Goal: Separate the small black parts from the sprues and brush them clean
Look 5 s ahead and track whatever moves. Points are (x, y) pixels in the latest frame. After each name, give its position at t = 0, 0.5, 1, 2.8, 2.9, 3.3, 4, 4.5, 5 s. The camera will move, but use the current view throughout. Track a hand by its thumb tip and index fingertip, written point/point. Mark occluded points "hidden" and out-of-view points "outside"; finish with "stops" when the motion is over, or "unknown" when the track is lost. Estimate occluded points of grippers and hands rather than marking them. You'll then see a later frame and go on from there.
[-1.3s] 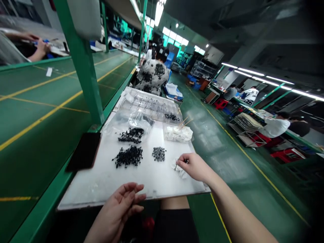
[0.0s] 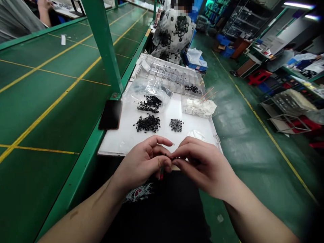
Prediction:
thin blue-handled brush: hidden hidden hidden hidden hidden hidden hidden (202, 156) (193, 158)
small black stemmed part: (171, 159) (174, 159) (178, 161) (174, 157) (173, 156) (163, 156) (164, 153) (171, 158) (170, 159)
left hand: (172, 160)/(172, 148) (173, 160)/(176, 166) (175, 160)/(178, 167) (177, 154)/(178, 160) (176, 154)/(177, 161) (166, 154)/(166, 161) (167, 151)/(167, 157) (172, 156)/(176, 163) (170, 159)/(177, 165)
right hand: (176, 162)/(171, 161) (182, 162)/(172, 156) (180, 164)/(177, 157) unknown

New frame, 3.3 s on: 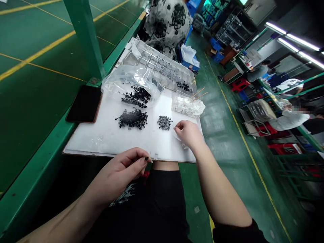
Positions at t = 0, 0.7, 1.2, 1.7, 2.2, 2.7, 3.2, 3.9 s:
thin blue-handled brush: hidden hidden (192, 163) (181, 165) (180, 169) (174, 180) (187, 191) (189, 182)
small black stemmed part: (147, 159) (147, 155) (155, 162) (153, 165) (153, 165) (154, 164) (166, 163) (159, 163)
left hand: (149, 157)/(149, 163) (151, 153)/(151, 160) (157, 161)/(160, 168) (154, 164)/(161, 171) (147, 168)/(151, 178) (152, 171)/(156, 180) (168, 173)/(168, 181) (158, 167)/(153, 155)
right hand: (174, 125)/(177, 128) (172, 128)/(173, 130) (163, 171)/(161, 167) (153, 173)/(153, 169) (153, 173)/(152, 170) (158, 171)/(151, 166) (172, 166)/(162, 164) (166, 170)/(163, 169)

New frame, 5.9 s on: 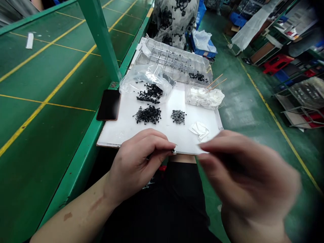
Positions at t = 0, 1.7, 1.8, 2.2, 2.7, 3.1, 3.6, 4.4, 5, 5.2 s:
thin blue-handled brush: hidden hidden (222, 148) (214, 147) (228, 126) (216, 125) (203, 124) (203, 154) (203, 157) (210, 129)
small black stemmed part: (173, 150) (175, 150) (175, 151) (175, 151) (167, 148) (161, 144) (171, 149) (172, 154) (170, 151) (164, 140)
left hand: (168, 151)/(176, 150) (173, 151)/(175, 156) (173, 151)/(175, 156) (173, 152)/(175, 157) (165, 149)/(166, 151) (160, 144)/(160, 148) (164, 150)/(168, 154) (165, 156)/(171, 162) (160, 149)/(164, 154) (156, 138)/(158, 135)

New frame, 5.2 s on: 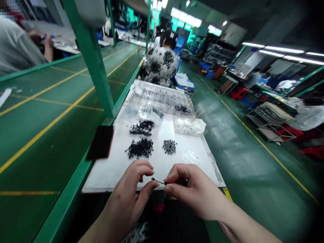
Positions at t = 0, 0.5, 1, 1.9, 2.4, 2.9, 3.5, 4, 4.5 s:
thin blue-handled brush: (198, 165) (201, 130) (214, 184) hidden hidden hidden (176, 163) (178, 172) (182, 173)
small black stemmed part: (158, 181) (190, 107) hidden hidden hidden hidden hidden hidden hidden
small black stemmed part: hidden hidden hidden hidden (149, 152) (150, 157) (156, 162) (157, 172) (153, 170)
left hand: (151, 179)/(153, 177) (141, 152)/(139, 148) (138, 147)/(137, 147) (142, 146)/(140, 144) (137, 149)/(139, 145) (143, 151)/(138, 150) (147, 155)/(145, 160) (156, 169)/(157, 168) (152, 165)/(156, 170)
right hand: (163, 189)/(168, 189) (193, 102)/(191, 108) (198, 157)/(193, 152) (145, 153)/(144, 156) (151, 152)/(149, 154) (151, 160)/(147, 161) (155, 165)/(155, 168) (156, 176)/(157, 179) (158, 172)/(162, 175)

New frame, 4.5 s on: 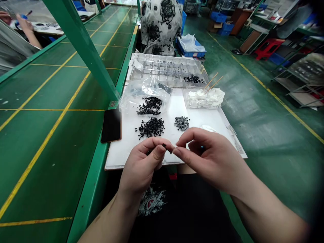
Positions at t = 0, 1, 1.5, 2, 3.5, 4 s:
thin blue-handled brush: (201, 148) (228, 132) (220, 147) (220, 146) (220, 154) (209, 164)
small black stemmed part: (167, 147) (162, 149) (177, 156) (177, 158) (175, 159) (174, 165)
left hand: (165, 143)/(170, 147) (160, 150)/(160, 152) (173, 156)/(177, 162) (173, 159)/(177, 163) (170, 162)/(174, 164) (170, 166)/(175, 174)
right hand: (173, 149)/(177, 152) (284, 95)/(277, 99) (284, 105)/(285, 109) (285, 105)/(286, 110) (187, 156)/(185, 156) (175, 170)/(175, 166)

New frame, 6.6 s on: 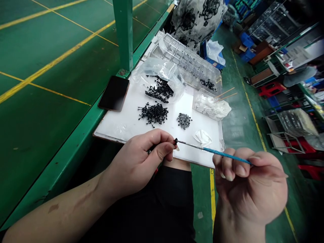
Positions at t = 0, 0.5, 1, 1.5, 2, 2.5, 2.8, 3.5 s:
thin blue-handled brush: (218, 153) (217, 150) (270, 152) (228, 131) (210, 123) (234, 167) (238, 172) (217, 161)
small black stemmed part: (175, 141) (173, 140) (175, 142) (167, 138) (171, 140) (179, 153) (178, 155) (177, 155)
tiny dark grey ring: hidden hidden hidden hidden (198, 123) (189, 155) (189, 160) (179, 154)
left hand: (175, 142)/(174, 152) (172, 140)/(171, 151) (174, 142)/(172, 151) (168, 139)/(164, 149) (172, 141)/(170, 149) (177, 155)/(178, 163) (176, 157)/(177, 166) (172, 155)/(176, 163)
right hand: (258, 162)/(255, 165) (270, 162)/(257, 163) (242, 143)/(233, 134) (191, 122)/(195, 122) (199, 126)/(198, 125) (192, 157)/(187, 154) (191, 161)/(187, 158) (178, 158)/(177, 152)

